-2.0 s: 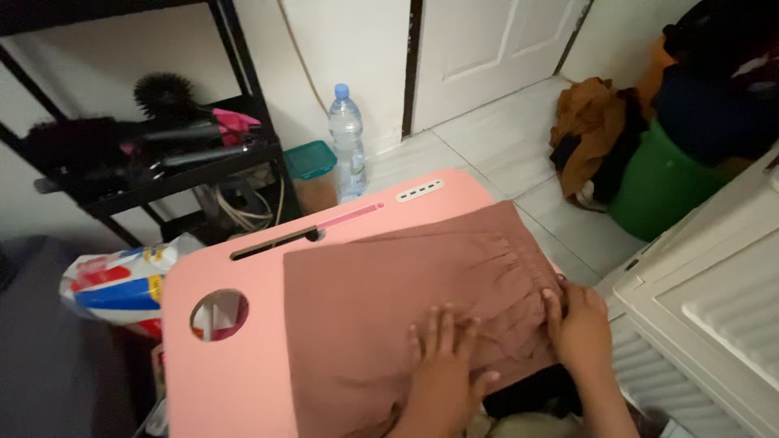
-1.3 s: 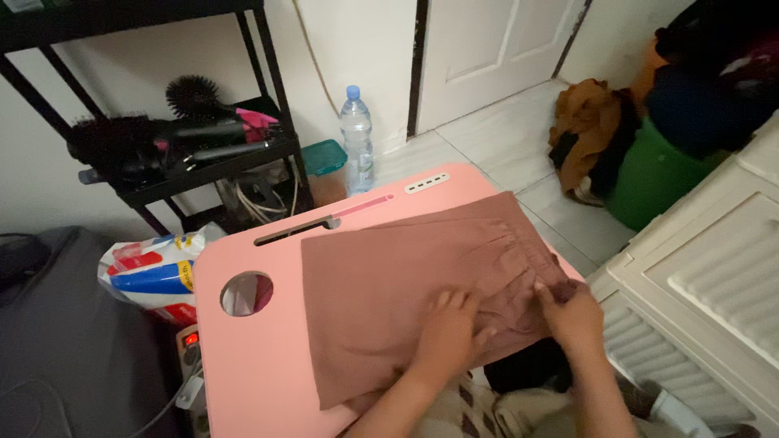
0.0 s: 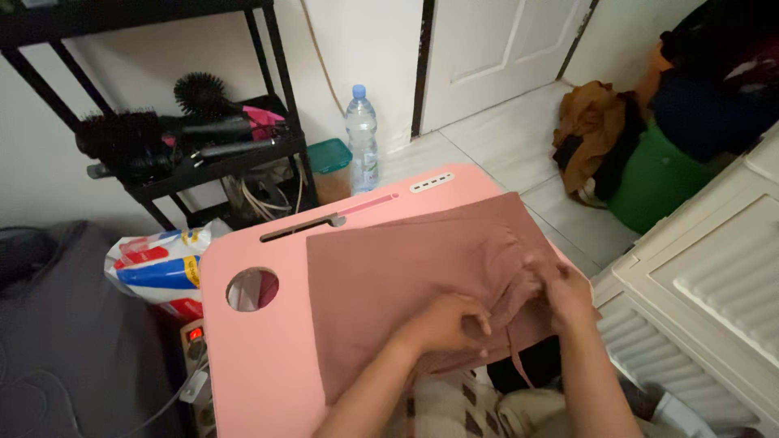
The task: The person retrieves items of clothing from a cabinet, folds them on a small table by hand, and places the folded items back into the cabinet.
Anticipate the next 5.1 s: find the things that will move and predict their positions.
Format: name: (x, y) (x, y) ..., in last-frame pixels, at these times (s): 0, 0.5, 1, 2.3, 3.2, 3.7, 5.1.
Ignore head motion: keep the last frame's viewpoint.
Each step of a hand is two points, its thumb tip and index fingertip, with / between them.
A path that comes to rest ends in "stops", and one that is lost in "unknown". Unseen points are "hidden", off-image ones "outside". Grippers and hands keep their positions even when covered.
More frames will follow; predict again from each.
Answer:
dusty pink trousers: (432, 292) (435, 291) (439, 287) (431, 296) (435, 293) (434, 295) (376, 292)
left hand: (483, 356)/(482, 335) (406, 398)/(401, 351) (392, 350)/(395, 343) (339, 398)/(338, 391) (330, 381)/(337, 361) (324, 404)/(329, 390) (301, 200)/(295, 200)
right hand: (539, 257)/(543, 254) (520, 326)/(555, 326) (501, 341)/(513, 337) (399, 397)/(392, 371) (396, 367)/(396, 354) (368, 417)/(367, 377) (396, 320)/(395, 333)

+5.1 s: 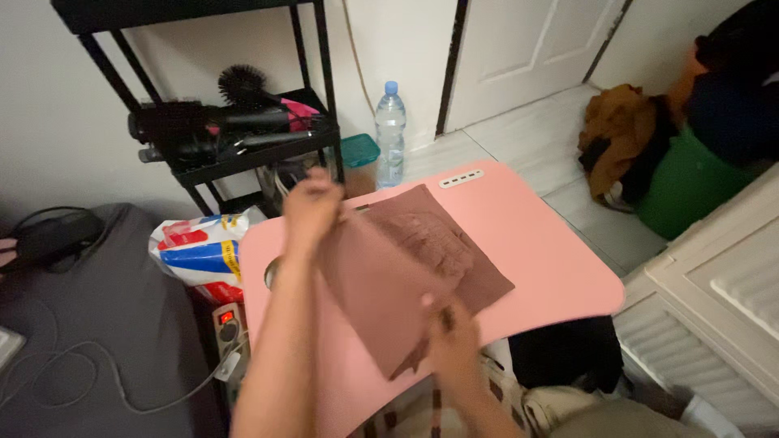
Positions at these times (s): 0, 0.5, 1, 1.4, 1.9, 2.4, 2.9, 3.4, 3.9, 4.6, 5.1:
dusty pink trousers: (408, 277) (429, 272) (422, 253) (422, 259) (420, 259) (419, 255) (411, 263) (414, 264) (422, 277) (477, 304) outside
left hand: (336, 188)/(330, 188) (431, 209)/(422, 193) (443, 360)/(422, 323) (431, 356)/(418, 340) (427, 346)/(422, 334) (426, 352)/(420, 337) (424, 279)/(409, 243) (398, 254)/(370, 230) (385, 263)/(375, 258) (426, 266)/(425, 249) (706, 396)/(694, 342)
right hand: (428, 304)/(427, 317) (497, 272)/(513, 266) (433, 363)/(441, 333) (426, 382)/(434, 359) (433, 355)/(430, 345) (428, 328)/(436, 329) (444, 253)/(443, 236) (443, 238)/(450, 224) (438, 256)/(455, 251) (516, 287)/(503, 273) outside

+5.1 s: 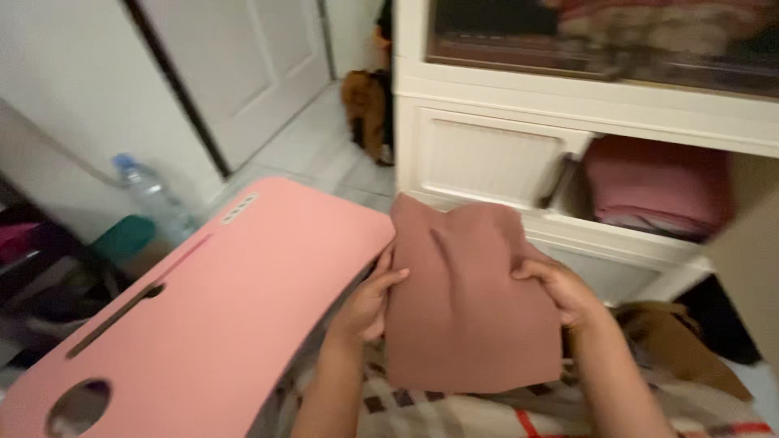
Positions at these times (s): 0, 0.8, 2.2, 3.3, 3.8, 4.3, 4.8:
dusty pink trousers: (469, 298) (664, 222) (712, 176) (680, 188) (655, 180) stops
olive khaki garment: (461, 315) (461, 315) (461, 315) (461, 315) (461, 315) (478, 351) (445, 364)
left hand: (404, 272)/(403, 238) (616, 177)/(615, 153) (654, 191)/(659, 172) (623, 199)/(651, 180) (574, 267)/(590, 245) (459, 377)/(461, 336) (444, 357)/(449, 345)
right hand: (516, 272)/(497, 256) (725, 191)/(725, 171) (690, 194)/(706, 195) (708, 225)/(732, 191) (601, 273)/(616, 240) (494, 364)/(502, 319) (457, 414)/(460, 409)

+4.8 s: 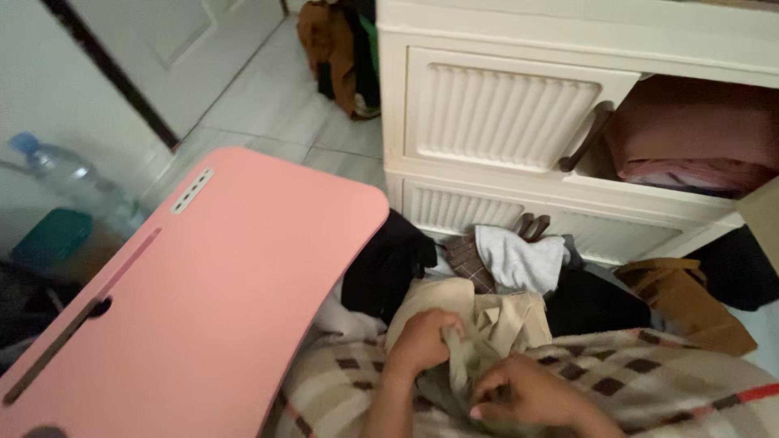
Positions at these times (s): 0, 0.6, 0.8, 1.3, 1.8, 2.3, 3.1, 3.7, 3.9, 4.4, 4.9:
olive khaki garment: (469, 377) (501, 367) (584, 412) (584, 412) (584, 412) (584, 412) (584, 412) (591, 362) (637, 327) (614, 324) (560, 350)
cream garment: (469, 307) (438, 302) (456, 341) (482, 373) (478, 386) (487, 362) (480, 359) (421, 338) stops
black garment: (594, 305) (594, 305) (594, 305) (570, 316) (553, 316) (536, 309) (524, 305) (515, 275) (523, 290) (529, 341) (521, 404)
grey cargo trousers: hidden (678, 321) (678, 321) (678, 321) (678, 321) (644, 328) (635, 301) (732, 345) stops
left hand: (455, 346)/(459, 333) (451, 316)/(442, 296) (453, 308)/(424, 274) (467, 340)/(466, 322) (479, 333)/(491, 289) (474, 324)/(486, 316) (493, 321)/(482, 298) (426, 265)/(425, 255) (435, 267)/(441, 253) (497, 369)/(483, 351) (461, 293)/(478, 284)
right hand: (479, 418)/(480, 409) (504, 344)/(487, 314) (491, 416)/(486, 400) (543, 327)/(558, 313) (498, 357)/(504, 326) (557, 327)/(579, 300) (596, 293)/(604, 284) (606, 322)/(607, 302) (647, 307)/(645, 287) (617, 323)/(629, 291) (592, 407)/(546, 352)

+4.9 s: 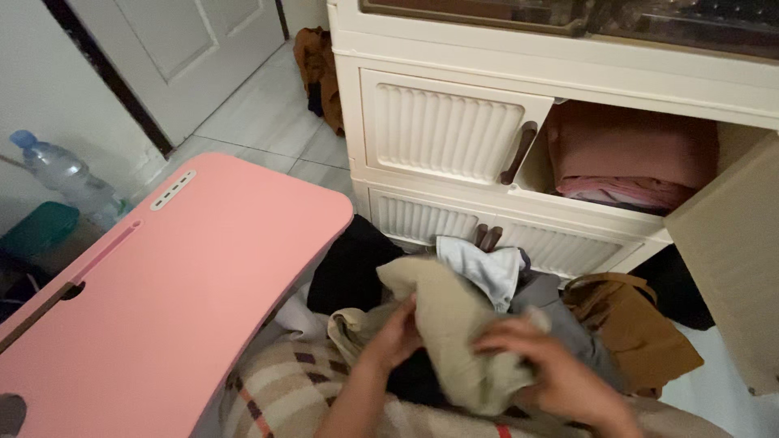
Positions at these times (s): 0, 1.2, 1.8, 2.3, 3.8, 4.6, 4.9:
olive khaki garment: (463, 335) (449, 342) (454, 360) hidden hidden hidden hidden
black garment: (416, 377) (447, 262) (447, 262) hidden hidden hidden hidden
grey cargo trousers: (560, 322) (567, 297) (563, 312) (479, 322) outside (38, 372) outside
left hand: (413, 296)/(434, 289) (412, 328)/(390, 289) (491, 339)/(475, 249) (388, 274)/(393, 240) outside outside outside
right hand: (521, 404)/(482, 350) (594, 303)/(599, 301) (602, 285)/(583, 267) (561, 278)/(564, 270) (142, 220)/(162, 190) (241, 220)/(242, 217) (188, 167)/(179, 160)

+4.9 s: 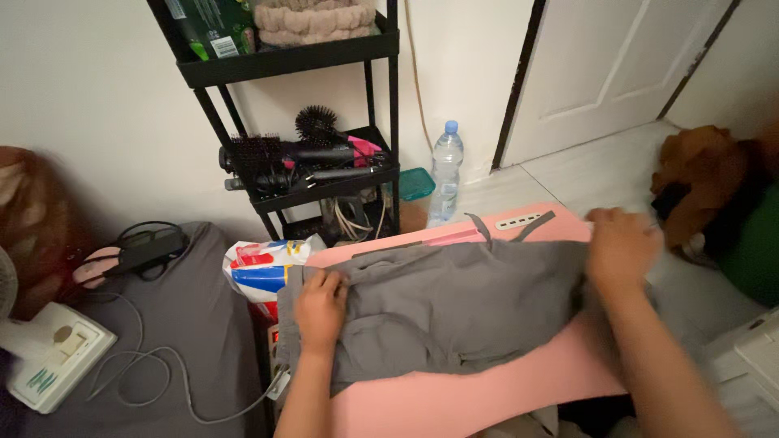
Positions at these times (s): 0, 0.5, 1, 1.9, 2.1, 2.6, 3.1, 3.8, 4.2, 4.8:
grey cargo trousers: (450, 308) (441, 321) (448, 366) (477, 375) (484, 360) (482, 326) (484, 317) (473, 324) (449, 321) (444, 321)
left hand: (345, 284)/(343, 279) (354, 377)/(350, 372) (365, 397)/(347, 345) (451, 338)/(438, 292) (498, 316)/(483, 287) (450, 284)/(438, 261) (492, 305)/(475, 264) (392, 360)/(375, 316) (336, 293)/(320, 253) (429, 401)/(427, 377)
right hand: (600, 230)/(594, 218) (486, 347)/(496, 313) (571, 352)/(579, 330) (552, 323)/(549, 313) (550, 311)/(560, 290) (636, 243)/(627, 215) (522, 303)/(534, 261) (597, 309)/(615, 306) (557, 236)/(561, 194) (589, 294)/(622, 263)

